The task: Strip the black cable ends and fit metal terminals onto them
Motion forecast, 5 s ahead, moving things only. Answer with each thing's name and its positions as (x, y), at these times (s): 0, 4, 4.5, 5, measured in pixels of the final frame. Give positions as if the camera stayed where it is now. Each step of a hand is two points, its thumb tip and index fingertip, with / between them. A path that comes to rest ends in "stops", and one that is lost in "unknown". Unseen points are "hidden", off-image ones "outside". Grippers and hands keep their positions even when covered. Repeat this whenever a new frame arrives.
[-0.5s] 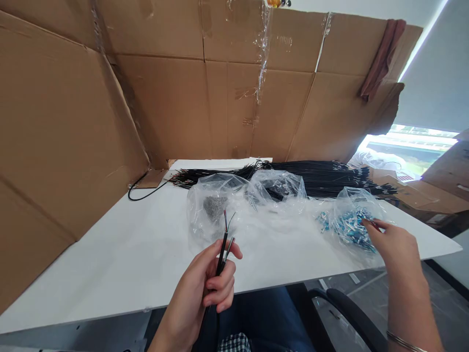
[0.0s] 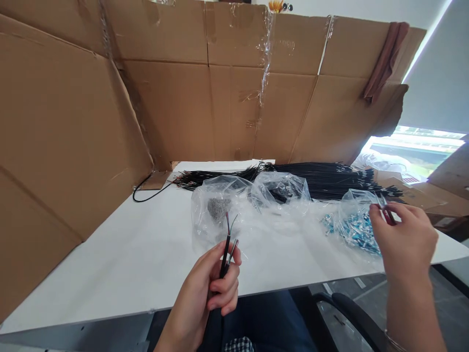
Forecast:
small metal thread snips: (387, 212) (351, 257) (312, 240) (279, 225)
black cable with braided shield ends: hidden (257, 237) (236, 239) (247, 241)
left hand: (226, 241)/(244, 263) (258, 213)/(271, 213) (234, 221)/(244, 225) (255, 240)/(260, 258)
right hand: (374, 209)/(377, 209) (344, 254)/(327, 257) unknown

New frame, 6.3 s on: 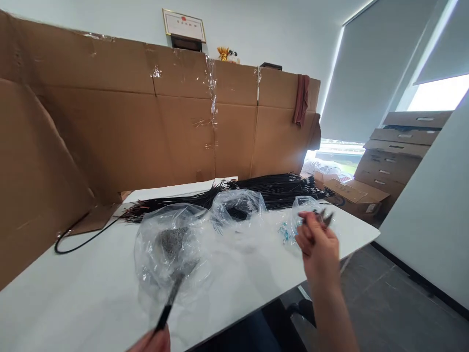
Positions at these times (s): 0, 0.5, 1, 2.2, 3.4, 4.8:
small metal thread snips: (324, 221) (249, 224) (203, 260) (219, 261) (200, 280) hidden
black cable with braided shield ends: hidden (182, 285) (182, 306) (191, 297) (170, 310) (170, 335)
right hand: (314, 210)/(306, 215) (236, 225)/(234, 230) (175, 276)/(185, 280) (192, 261)/(197, 265) (182, 286)/(178, 293) (180, 296)/(186, 303)

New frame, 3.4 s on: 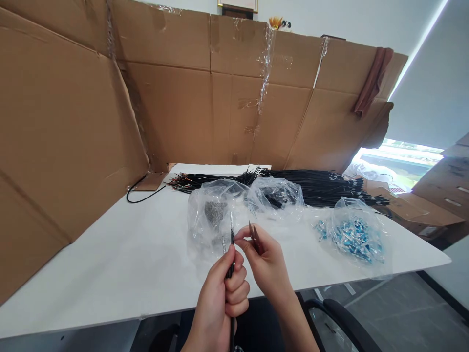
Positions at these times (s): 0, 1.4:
black cable with braided shield ends: (232, 252) (243, 268)
left hand: (237, 246)/(235, 268) (241, 267)/(221, 312)
right hand: (239, 238)/(236, 242) (255, 241)/(256, 249)

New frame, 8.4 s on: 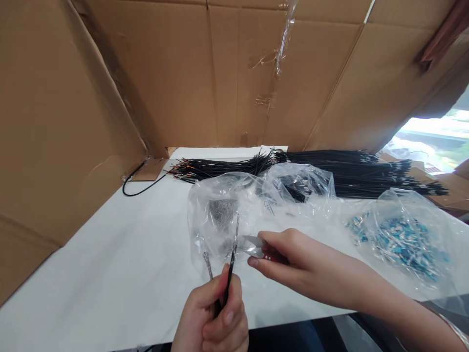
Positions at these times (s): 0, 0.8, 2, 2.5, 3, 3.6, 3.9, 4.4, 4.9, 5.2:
small metal thread snips: (255, 246) (260, 250) (251, 235) (247, 245) (248, 244) (252, 242) (252, 246) (249, 244) (248, 240) (252, 238)
black cable with braided shield ends: (230, 272) (239, 283) (230, 255) (225, 264) (225, 264) (231, 264) (232, 267) (230, 267) stops
left hand: (231, 269)/(214, 318) (240, 279)/(243, 330) (226, 260)/(235, 270) (222, 276)/(202, 295) (222, 272)/(211, 282) (222, 277)/(210, 293) (225, 277)/(199, 306) (226, 269)/(228, 287) (225, 270)/(233, 284) (224, 274)/(236, 286)
right hand: (249, 262)/(276, 273) (254, 264)/(284, 278) (245, 242)/(267, 240) (244, 251)/(266, 249) (243, 261)/(264, 256) (246, 259)/(268, 259) (243, 263)/(271, 254) (236, 258)/(264, 255) (238, 257)/(263, 251) (251, 256)/(270, 246)

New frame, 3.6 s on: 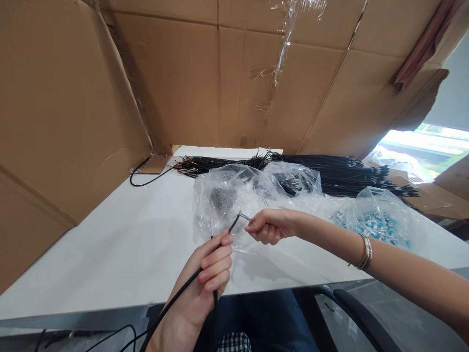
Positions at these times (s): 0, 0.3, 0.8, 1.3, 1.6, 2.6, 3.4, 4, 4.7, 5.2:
left hand: (223, 241)/(215, 243) (225, 240)/(207, 252) (226, 236)/(228, 242) (225, 239)/(232, 243) (224, 240)/(234, 242) (233, 232)/(241, 243) (237, 239)/(242, 254) (235, 245)/(238, 257) (233, 243)/(234, 258) (233, 244)/(224, 266)
right hand: (242, 231)/(259, 231) (239, 235)/(262, 228) (233, 233)/(257, 229) (235, 233)/(256, 228) (245, 232)/(262, 223) (234, 236)/(257, 226) (243, 233)/(259, 223) (234, 236)/(258, 228) (234, 235)/(259, 223) (231, 230)/(256, 225)

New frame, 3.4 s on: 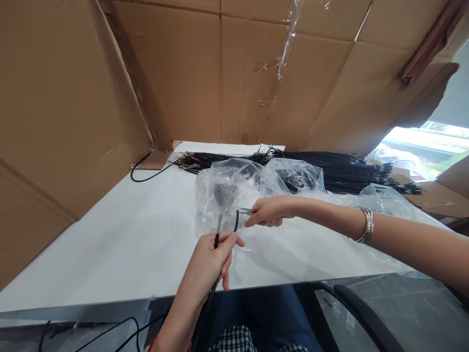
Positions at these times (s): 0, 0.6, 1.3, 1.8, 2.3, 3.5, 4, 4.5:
small metal thread snips: (247, 211) (246, 213) (245, 211) (243, 210) (243, 212) (244, 209) (243, 209) (257, 195)
black cable with braided shield ends: (235, 228) (235, 230) (234, 229) (234, 229) (233, 231) (232, 228) (231, 229) (229, 219)
left hand: (240, 234)/(245, 249) (238, 240)/(241, 252) (236, 238)/(237, 253) (236, 239)/(227, 261) (233, 243)/(228, 262) (227, 247)/(230, 239) (227, 247)/(235, 250) (233, 231)/(230, 240)
right hand: (246, 229)/(262, 218) (237, 231)/(261, 223) (237, 230)/(262, 218) (234, 226)/(259, 220) (235, 228)/(258, 223) (240, 226)/(260, 219) (241, 225)/(259, 219) (259, 205)/(258, 215)

